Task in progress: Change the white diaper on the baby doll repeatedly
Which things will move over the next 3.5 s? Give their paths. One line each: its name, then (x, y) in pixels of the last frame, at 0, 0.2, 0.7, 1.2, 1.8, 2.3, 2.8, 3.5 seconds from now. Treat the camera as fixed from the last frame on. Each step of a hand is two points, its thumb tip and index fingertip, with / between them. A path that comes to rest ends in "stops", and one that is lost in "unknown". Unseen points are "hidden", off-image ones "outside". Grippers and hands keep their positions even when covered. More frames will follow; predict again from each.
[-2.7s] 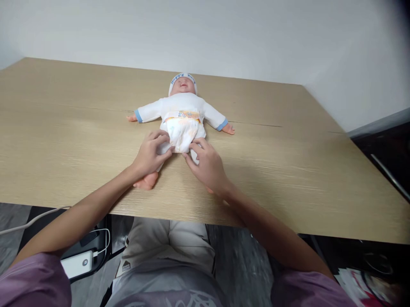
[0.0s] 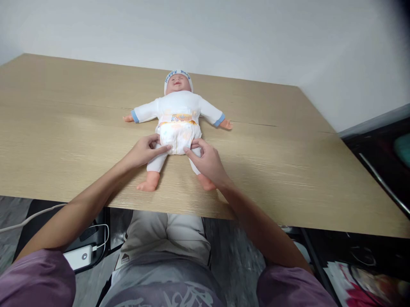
baby doll in white outfit: (178, 115) (178, 115) (178, 115) (178, 117) (206, 138) outside (172, 305) outside
white diaper with orange print: (177, 134) (177, 134) (177, 134) (179, 134) (215, 156) outside (190, 279) (195, 292)
left hand: (173, 148)/(166, 147) (174, 146)/(169, 146) (172, 137)/(168, 139) (155, 116)/(142, 101) (157, 139)/(146, 134) outside/(115, 292) outside/(123, 281) (175, 294)/(174, 286)
right hand: (184, 148)/(188, 148) (184, 148)/(188, 148) (186, 146)/(188, 145) (208, 120)/(217, 109) (219, 116)/(215, 111) (183, 255)/(171, 231) (193, 243)/(188, 239) (186, 247)/(182, 240)

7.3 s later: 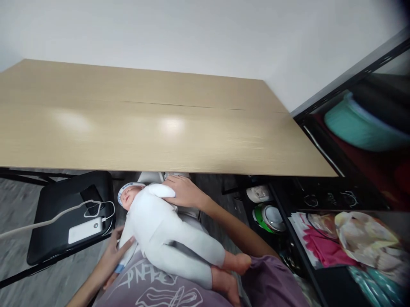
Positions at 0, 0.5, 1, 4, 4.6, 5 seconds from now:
baby doll in white outfit: (160, 229) (181, 237) (174, 158) (168, 104) stops
white diaper with orange print: (176, 176) hidden hidden (180, 199) (170, 199) (169, 189)
right hand: (162, 198)/(162, 191) (202, 199)/(198, 179) (200, 148)/(205, 143) (188, 188)/(188, 192) (183, 196)/(186, 204) (172, 177)/(171, 161)

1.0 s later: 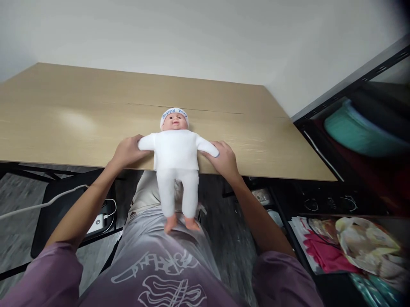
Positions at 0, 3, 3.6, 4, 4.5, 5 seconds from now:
baby doll in white outfit: (176, 158) (172, 107) stops
white diaper with orange print: hidden (181, 198) (172, 196) (171, 187) (168, 175) (170, 167)
left hand: (150, 150)/(145, 143) (185, 187)/(179, 191) (170, 191)/(168, 189) (173, 186)/(171, 184) (151, 178)/(154, 176) (167, 148)/(187, 148)
right hand: (202, 149)/(206, 145) (188, 188)/(189, 192) (184, 194)/(187, 202) (174, 176)/(173, 161) (160, 178)/(160, 162) (163, 178)/(161, 163)

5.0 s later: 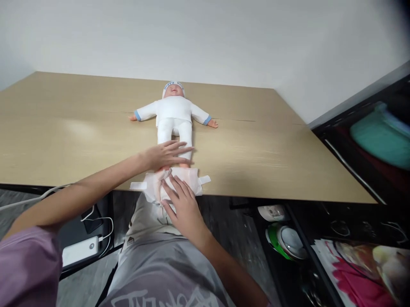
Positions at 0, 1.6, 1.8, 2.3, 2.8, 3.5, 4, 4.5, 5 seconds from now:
baby doll in white outfit: (174, 118) (172, 100) (170, 103) (173, 116) stops
white diaper with orange print: (172, 186) hidden (172, 150) (173, 148) (173, 148) (171, 148) (175, 138) (175, 120) (174, 124)
left hand: (168, 162)/(191, 163) (190, 118)/(199, 109) (188, 125)/(198, 117) (157, 156)/(162, 150) (144, 159)/(159, 156) (153, 161)/(160, 158) (157, 137)/(158, 136) (166, 103)/(164, 107) (166, 107)/(166, 112)

